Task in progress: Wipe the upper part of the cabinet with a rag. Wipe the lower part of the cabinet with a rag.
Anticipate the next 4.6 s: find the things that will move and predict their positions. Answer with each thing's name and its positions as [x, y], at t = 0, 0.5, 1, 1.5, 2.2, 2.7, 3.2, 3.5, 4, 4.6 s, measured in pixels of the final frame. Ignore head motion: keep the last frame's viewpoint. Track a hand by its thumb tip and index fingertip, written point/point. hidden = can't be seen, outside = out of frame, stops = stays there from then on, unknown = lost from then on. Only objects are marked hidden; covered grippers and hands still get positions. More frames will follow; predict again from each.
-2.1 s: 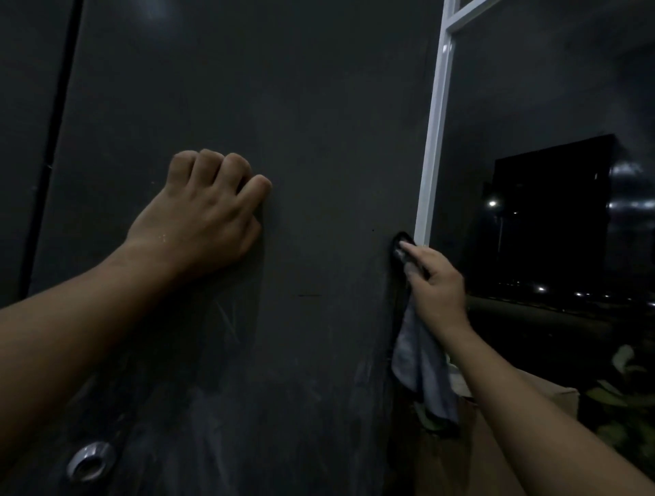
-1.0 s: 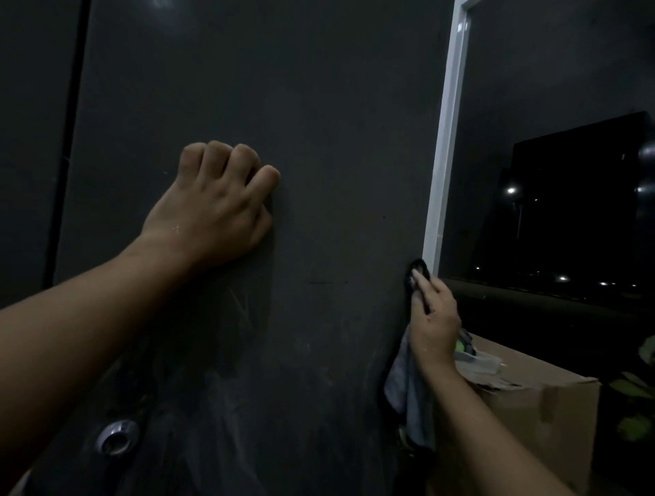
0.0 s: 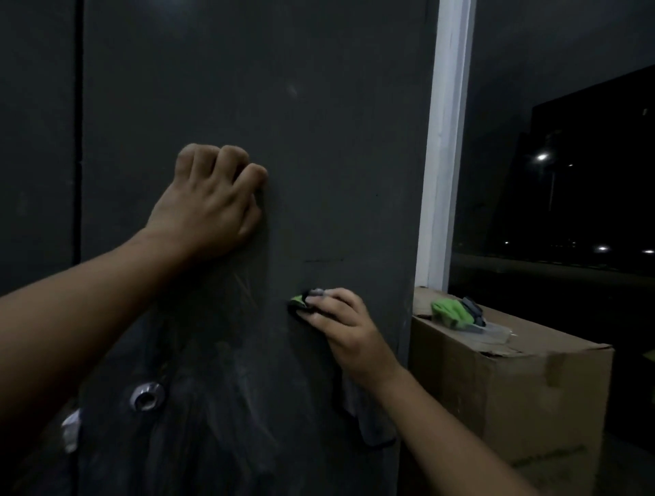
grey cleaning rag: [356, 394] [307, 366] [279, 332] [260, 357] [225, 341] [196, 391] [246, 357] [275, 332] [261, 272] [248, 299]
left hand: [253, 200]/[246, 174] [136, 230]/[161, 202] [137, 225]/[171, 197] [115, 224]/[161, 178] [105, 268]/[158, 210] [200, 319]/[188, 287] [236, 285]/[248, 279] [262, 278]/[275, 278] [119, 217]/[143, 174] [118, 231]/[132, 203]
right hand: [317, 315]/[308, 304] [300, 261]/[287, 233] [299, 241]/[288, 209] [232, 261]/[216, 256] [228, 286]/[198, 238] [229, 293]/[231, 252] [183, 407]/[259, 275] [254, 317]/[289, 271] [267, 223]/[274, 195] [255, 245]/[239, 217]

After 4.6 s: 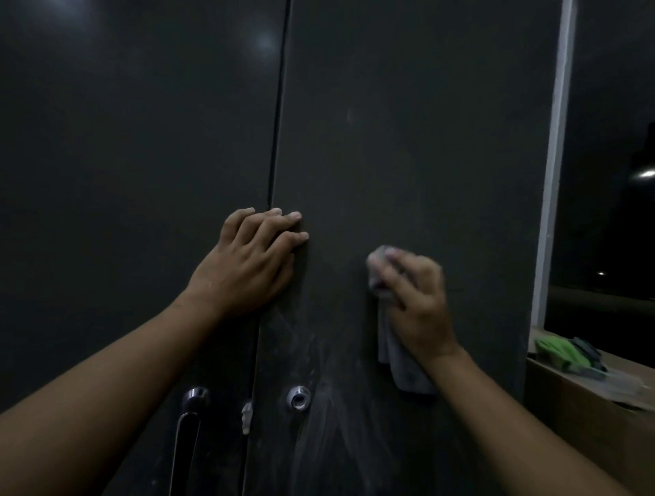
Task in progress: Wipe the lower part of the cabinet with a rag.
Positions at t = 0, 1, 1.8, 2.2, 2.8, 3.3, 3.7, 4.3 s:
grey cleaning rag: [387, 322] [347, 245] [326, 324] [300, 269] [288, 264] [321, 420] [309, 351] [341, 394]
left hand: [289, 260]/[294, 236] [278, 253]/[285, 233] [244, 242]/[257, 211] [234, 252]/[247, 217] [210, 267]/[231, 198] [232, 275]/[239, 213] [254, 263]/[272, 212] [299, 279]/[299, 221]
right hand: [390, 275]/[381, 250] [356, 184]/[369, 157] [297, 261]/[286, 249] [270, 211]/[257, 188] [281, 205]/[273, 179] [269, 356]/[254, 348] [298, 277]/[291, 259] [337, 324]/[329, 309]

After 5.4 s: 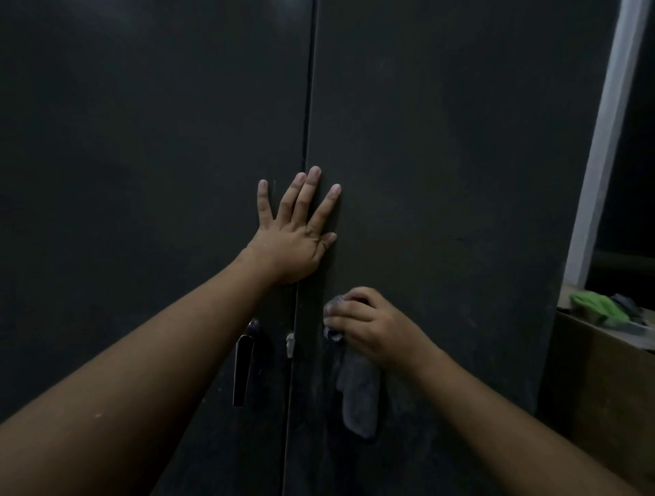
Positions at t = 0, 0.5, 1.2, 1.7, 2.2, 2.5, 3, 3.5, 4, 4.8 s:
grey cleaning rag: [356, 373] [363, 366] [352, 367] [395, 374] [436, 377] [471, 352] [479, 393] [459, 368] [481, 348] [504, 353]
left hand: [336, 230]/[333, 181] [336, 231]/[334, 181] [336, 242]/[334, 191] [341, 250]/[340, 203] [413, 278]/[429, 244] [433, 281]/[435, 254] [433, 284]/[433, 259] [432, 280]/[430, 254] stops
right hand: [339, 325]/[327, 316] [341, 315]/[329, 299] [350, 307]/[340, 297] [395, 313]/[383, 303] [432, 323]/[421, 312] [469, 300]/[462, 282] [469, 339]/[458, 324] [445, 316]/[446, 285] [503, 305]/[514, 279] [536, 315]/[550, 292]

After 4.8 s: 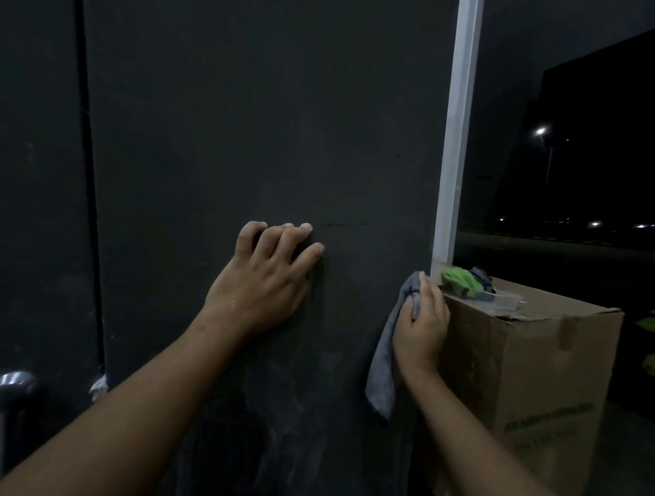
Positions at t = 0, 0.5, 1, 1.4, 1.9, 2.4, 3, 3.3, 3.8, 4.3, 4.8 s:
grey cleaning rag: [387, 343] [396, 339] [413, 309] [402, 313] [368, 264] [363, 299] [326, 220] [251, 206] [322, 177] [326, 324] [347, 289]
left hand: [301, 275]/[305, 242] [302, 275]/[304, 240] [302, 275]/[303, 240] [302, 272]/[303, 240] [301, 273]/[302, 241] [268, 263]/[285, 225] [197, 227]/[215, 197] [201, 229]/[212, 199] [198, 228]/[211, 196] [198, 226]/[208, 194] [200, 223]/[209, 188]
right hand: [412, 298]/[423, 273] [412, 291]/[420, 266] [420, 261]/[426, 235] [423, 264]/[431, 242] [367, 231]/[366, 203] [368, 237]/[362, 209] [308, 123]/[295, 89] [258, 218]/[238, 203] [329, 89]/[324, 59] [296, 255]/[281, 241] [338, 214]/[330, 189]

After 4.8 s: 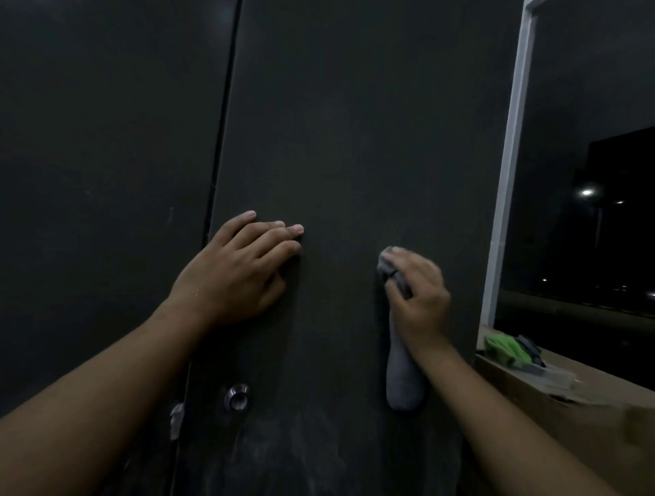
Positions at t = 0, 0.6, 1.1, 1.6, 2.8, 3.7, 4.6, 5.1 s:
grey cleaning rag: [399, 348] [372, 328] outside outside outside outside outside [252, 474]
left hand: [279, 276]/[288, 245] [280, 273]/[289, 242] [276, 286]/[288, 250] [275, 291]/[287, 251] [274, 292]/[288, 253] [273, 294]/[288, 254] [270, 306]/[285, 264] [271, 305]/[284, 265]
right hand: [394, 275]/[389, 253] [386, 267]/[382, 243] [303, 439]/[283, 428] [288, 421]/[272, 401] [228, 443]/[221, 417] [209, 457]/[201, 445] [247, 443]/[236, 439] [263, 390]/[252, 380]

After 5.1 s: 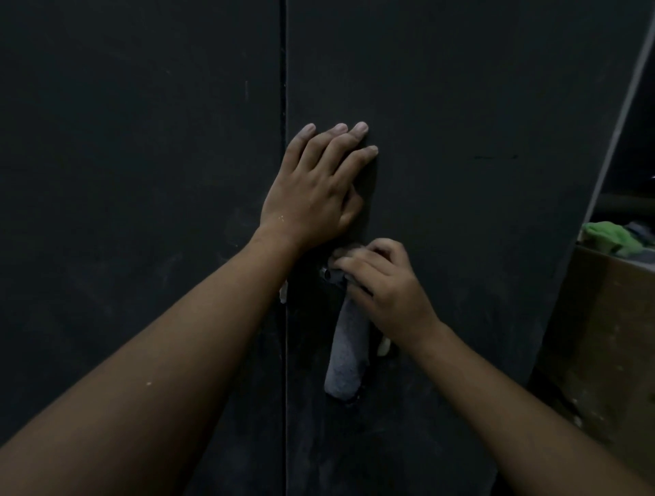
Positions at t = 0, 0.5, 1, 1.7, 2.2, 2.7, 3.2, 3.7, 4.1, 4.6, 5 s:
grey cleaning rag: [350, 329] [345, 384] [311, 350] [325, 257] [374, 172] [323, 148] [331, 245] [384, 206] [416, 253] [486, 217] [491, 300]
left hand: [354, 186]/[363, 142] [348, 208]/[369, 167] [319, 280]/[314, 270] [325, 276]/[313, 245] [367, 195]/[367, 163] [297, 159]/[307, 112] [316, 248]/[324, 229] [375, 224]/[377, 193] [393, 280]/[410, 240] [469, 239]/[485, 205] [463, 331]/[500, 298]
right hand: [352, 266]/[341, 257] [339, 322]/[329, 318] [319, 283]/[308, 258] [396, 213]/[380, 174] [413, 208]/[416, 162] [412, 211]/[414, 165] [410, 214]/[412, 165] [418, 231]/[416, 186] [450, 264]/[473, 224] [476, 303]/[509, 267] [490, 347]/[537, 325]

